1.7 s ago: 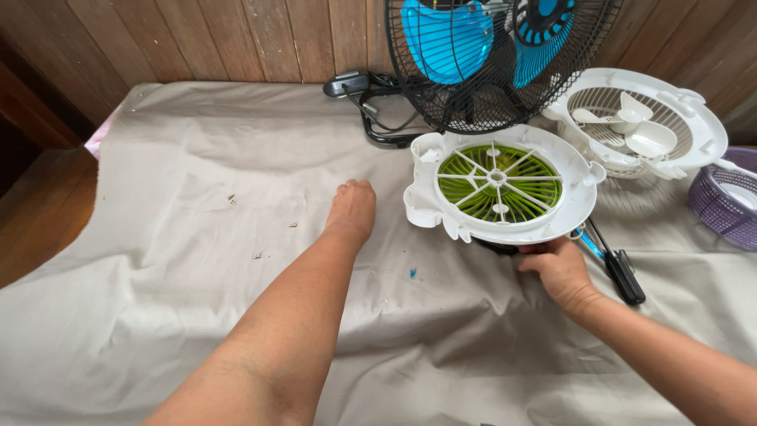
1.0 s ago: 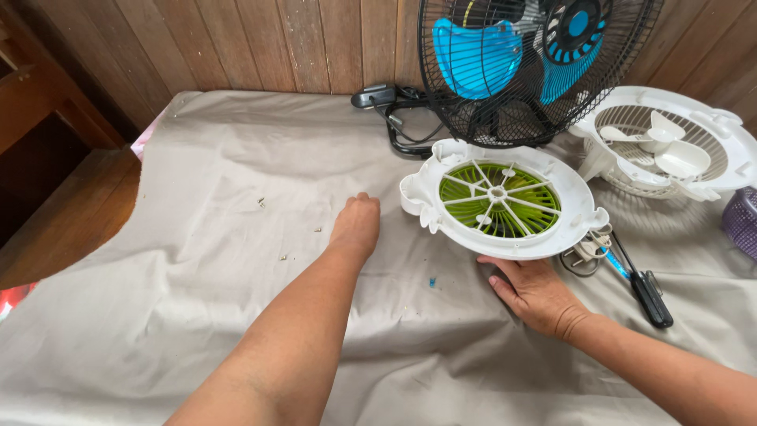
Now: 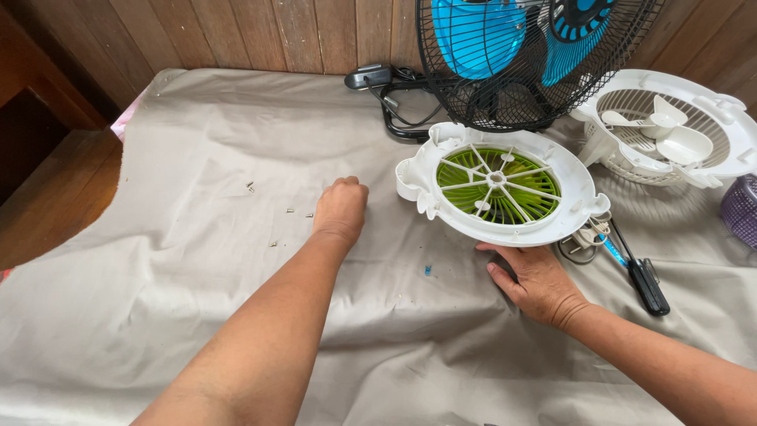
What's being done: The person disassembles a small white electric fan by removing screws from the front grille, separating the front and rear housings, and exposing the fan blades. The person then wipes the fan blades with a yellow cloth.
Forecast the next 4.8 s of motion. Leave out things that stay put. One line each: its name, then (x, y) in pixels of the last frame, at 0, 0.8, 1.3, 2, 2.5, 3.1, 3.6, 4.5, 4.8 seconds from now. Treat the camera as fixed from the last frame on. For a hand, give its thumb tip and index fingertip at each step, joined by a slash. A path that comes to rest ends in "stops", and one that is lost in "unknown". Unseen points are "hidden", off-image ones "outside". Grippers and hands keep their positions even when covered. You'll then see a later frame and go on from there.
white fan front housing with green grille: (498, 186) (500, 185) (498, 186) (499, 184) (508, 189) (504, 183) (453, 146) (452, 219) (448, 219)
yellow cloth with black trim: (549, 248) (549, 248) (549, 248) (549, 248) (549, 248) (549, 248) (549, 248) (618, 166) (523, 191)
small metal screw: (310, 214) (310, 214) (310, 214) (326, 208) hidden hidden hidden hidden hidden
left hand: (350, 207)/(362, 203) (282, 203)/(292, 190) (272, 249)/(271, 248) (311, 211)/(318, 207) (418, 246)/(437, 198) (479, 221)/(488, 225) (424, 84)/(423, 80) (373, 192)/(364, 192) (450, 206)/(415, 174)
right hand: (491, 272)/(483, 247) (492, 271)/(484, 247) (491, 272)/(483, 248) (492, 270)/(484, 248) (498, 273)/(489, 249) (636, 282)/(628, 268) (566, 239)/(584, 206) (659, 116)/(625, 123) (488, 227)/(494, 190)

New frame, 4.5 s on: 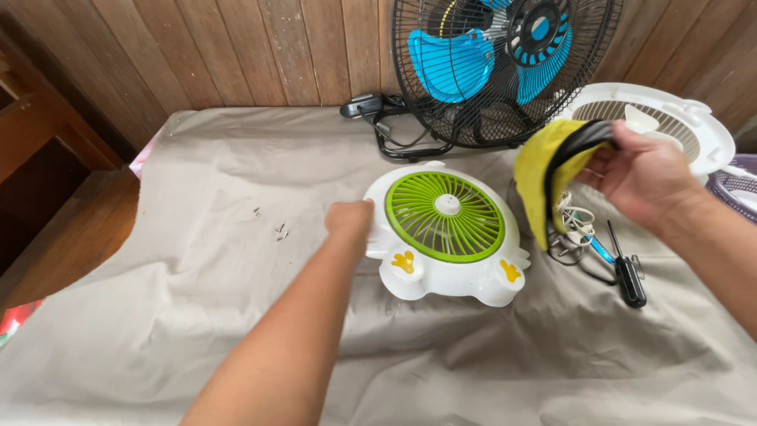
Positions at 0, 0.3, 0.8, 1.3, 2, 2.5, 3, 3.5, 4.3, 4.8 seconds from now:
yellow cloth with black trim: (554, 168) (493, 195) (498, 166) (491, 188) (485, 224) (489, 223) (490, 228) (509, 235) (477, 216) (481, 218)
left hand: (370, 208)/(362, 209) (441, 216)/(407, 189) (437, 222)/(405, 196) (437, 222)/(406, 196) (436, 225)/(415, 199) (448, 231)/(412, 198) stops
right hand: (619, 122)/(590, 131) (477, 233)/(480, 198) (518, 182)/(523, 155) (503, 181)/(503, 171) (492, 234)/(488, 226) (500, 239)/(490, 223) (494, 243)/(481, 223) (520, 242)/(496, 229) (493, 230)/(478, 207) (486, 242)/(469, 219)

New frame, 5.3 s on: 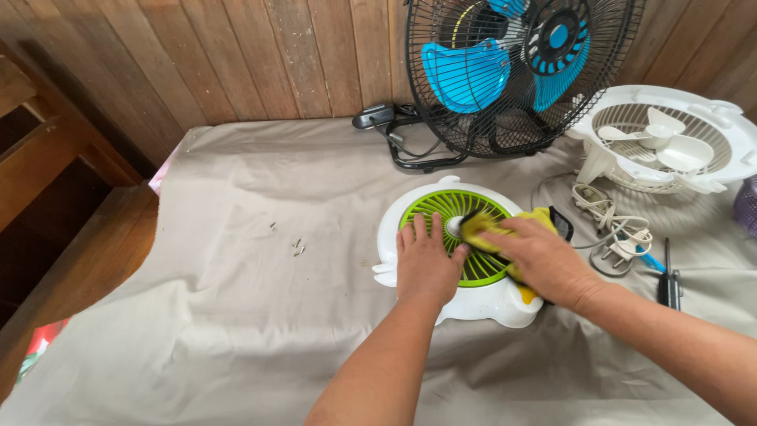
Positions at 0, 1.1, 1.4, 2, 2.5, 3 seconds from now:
yellow cloth with black trim: (511, 239) (545, 223) (502, 221) (532, 227) (504, 227) (521, 227)
right hand: (514, 261)/(485, 233) (548, 224)/(532, 204) (511, 232)/(489, 208) (527, 216)/(520, 198) (507, 249)/(493, 228) (518, 246)/(504, 215)

